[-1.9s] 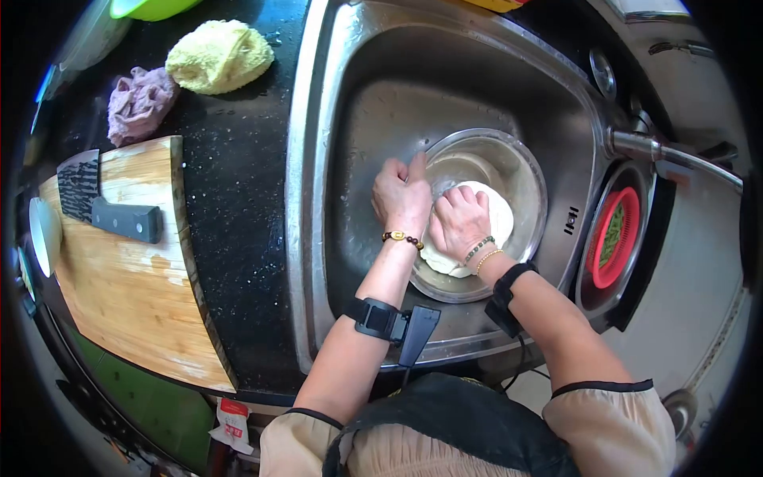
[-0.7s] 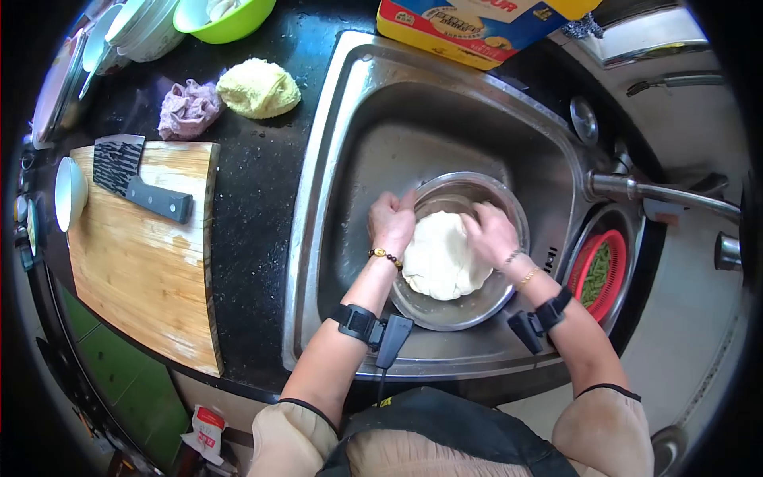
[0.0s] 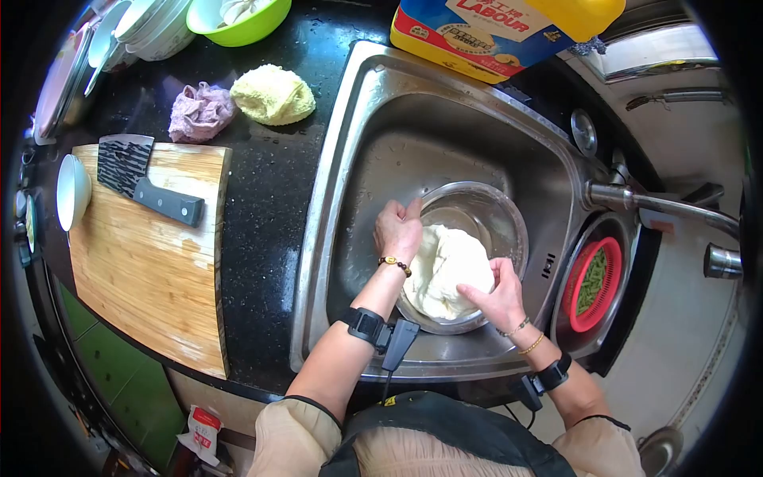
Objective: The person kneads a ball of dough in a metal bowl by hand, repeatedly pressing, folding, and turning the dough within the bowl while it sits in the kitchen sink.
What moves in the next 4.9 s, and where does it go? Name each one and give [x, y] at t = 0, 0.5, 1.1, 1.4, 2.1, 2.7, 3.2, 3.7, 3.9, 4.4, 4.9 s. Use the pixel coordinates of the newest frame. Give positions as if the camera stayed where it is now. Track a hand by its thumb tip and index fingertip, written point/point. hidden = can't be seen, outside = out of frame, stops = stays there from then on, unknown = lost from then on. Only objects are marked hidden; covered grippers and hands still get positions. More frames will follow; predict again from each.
white dough ball: [448, 273] [454, 281] [440, 270] [442, 265] [444, 256] [450, 258] [450, 275] [455, 288] [446, 285] [451, 283] [453, 273]
right hand: [461, 289]/[488, 269] [472, 317]/[492, 303] [438, 312]/[456, 289] [434, 300]/[446, 280] [452, 286]/[459, 257] [467, 267]/[476, 255] [443, 246]/[458, 227] [470, 290]/[488, 284] [452, 268]/[456, 250] [435, 294]/[433, 269] [432, 273]/[427, 251]

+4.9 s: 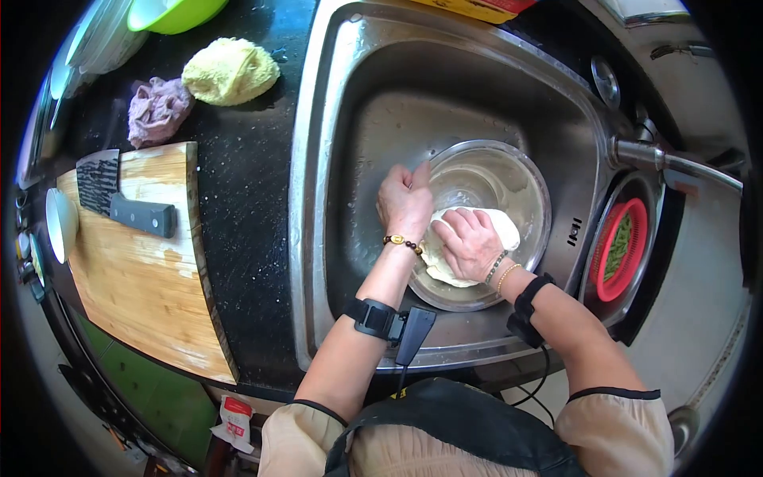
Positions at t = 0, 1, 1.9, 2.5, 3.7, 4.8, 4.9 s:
white dough ball: [470, 246] [469, 225] [506, 260] [491, 252] [479, 225] [465, 229] [466, 237]
right hand: [447, 246]/[439, 223] [445, 199]/[443, 178] [496, 288]/[509, 277] [489, 268]/[490, 246] [440, 214]/[450, 207] [475, 198]/[504, 180] [485, 216]/[515, 199]

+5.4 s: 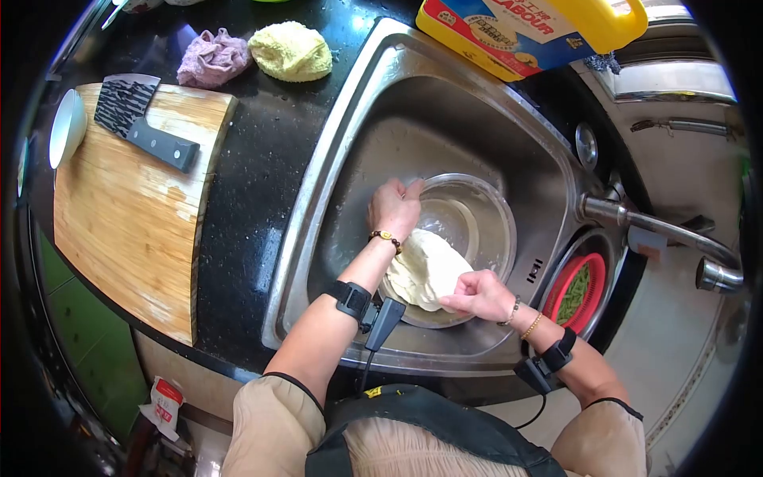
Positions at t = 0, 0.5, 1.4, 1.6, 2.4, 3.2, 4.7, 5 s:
white dough ball: [428, 270] [427, 275] [432, 259] [430, 257] [455, 270] [440, 274] [446, 253] [444, 245]
right hand: [444, 299]/[462, 303] [415, 309]/[428, 317] [417, 289]/[418, 287] [417, 292]/[421, 289] [466, 273]/[469, 249] [435, 281]/[447, 251] [423, 255]/[430, 248] [418, 238]/[427, 232]

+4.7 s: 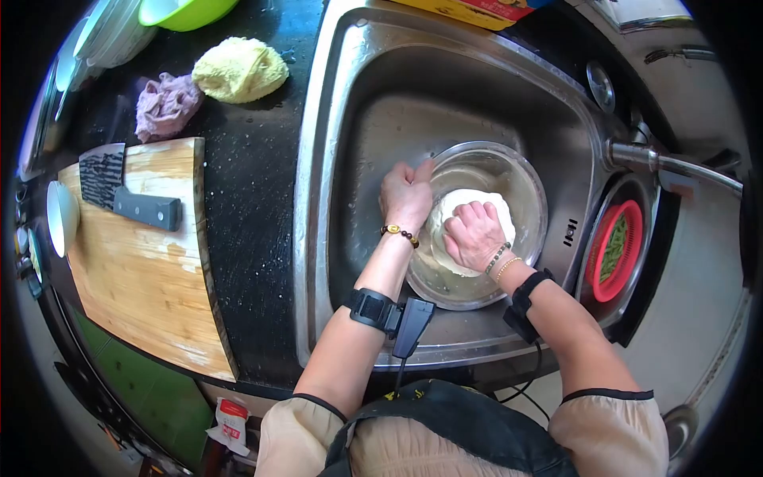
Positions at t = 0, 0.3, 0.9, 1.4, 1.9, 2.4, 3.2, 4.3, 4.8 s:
white dough ball: [472, 231] [469, 222] [463, 220] [464, 228] [485, 243] [482, 233] [472, 227] [468, 234] [494, 244]
right hand: [448, 238]/[454, 229] [440, 220]/[447, 212] [428, 190]/[434, 181] [423, 213]/[432, 174] [510, 242]/[531, 228] [503, 267]/[530, 250] [459, 262]/[477, 247] [416, 218]/[418, 213] [502, 259]/[517, 264]

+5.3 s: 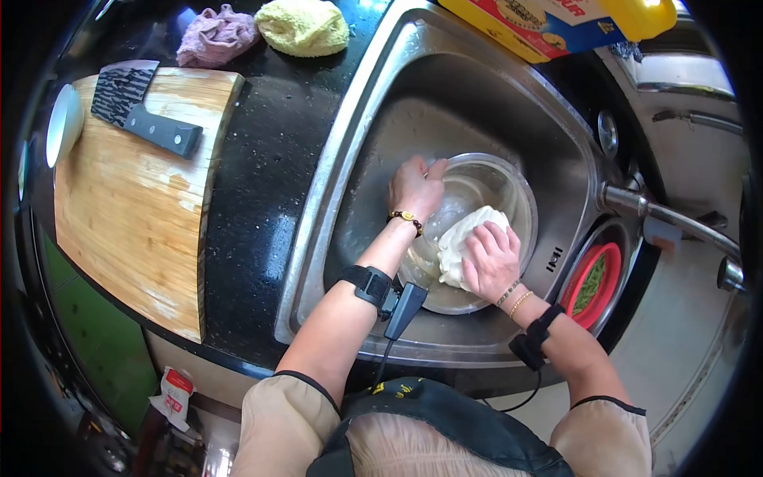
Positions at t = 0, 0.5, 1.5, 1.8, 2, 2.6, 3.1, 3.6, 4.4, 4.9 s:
white dough ball: [472, 248] [474, 236] [467, 224] [462, 227] [461, 231] [462, 269] [458, 253] [457, 250] [448, 257] [482, 269]
right hand: [465, 263]/[472, 240] [447, 239]/[457, 224] [429, 190]/[438, 181] [469, 194]/[490, 193] [468, 200]/[492, 191] [474, 310]/[493, 296] [434, 284]/[451, 277] [423, 268]/[430, 268] [418, 228]/[424, 205] [479, 314]/[487, 303]

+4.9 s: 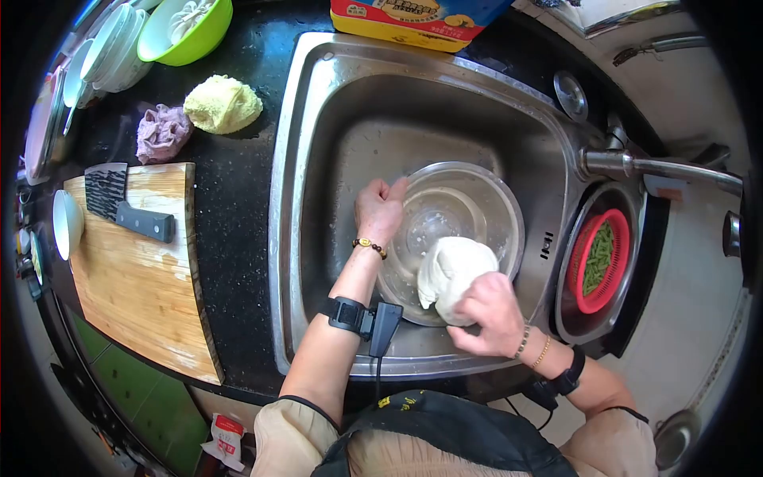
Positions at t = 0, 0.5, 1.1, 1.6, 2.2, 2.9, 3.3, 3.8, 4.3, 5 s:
white dough ball: [457, 278] [438, 272] [437, 260] [442, 249] [439, 244] [460, 264] [468, 260] [462, 258] [456, 246] [446, 248]
right hand: [462, 323]/[467, 312] [437, 282]/[439, 260] [413, 273]/[413, 262] [401, 251]/[408, 246] [391, 232]/[392, 206] [449, 295]/[440, 271] [460, 282]/[464, 269] [436, 293]/[437, 280] [410, 286]/[410, 279] [390, 276]/[389, 266]

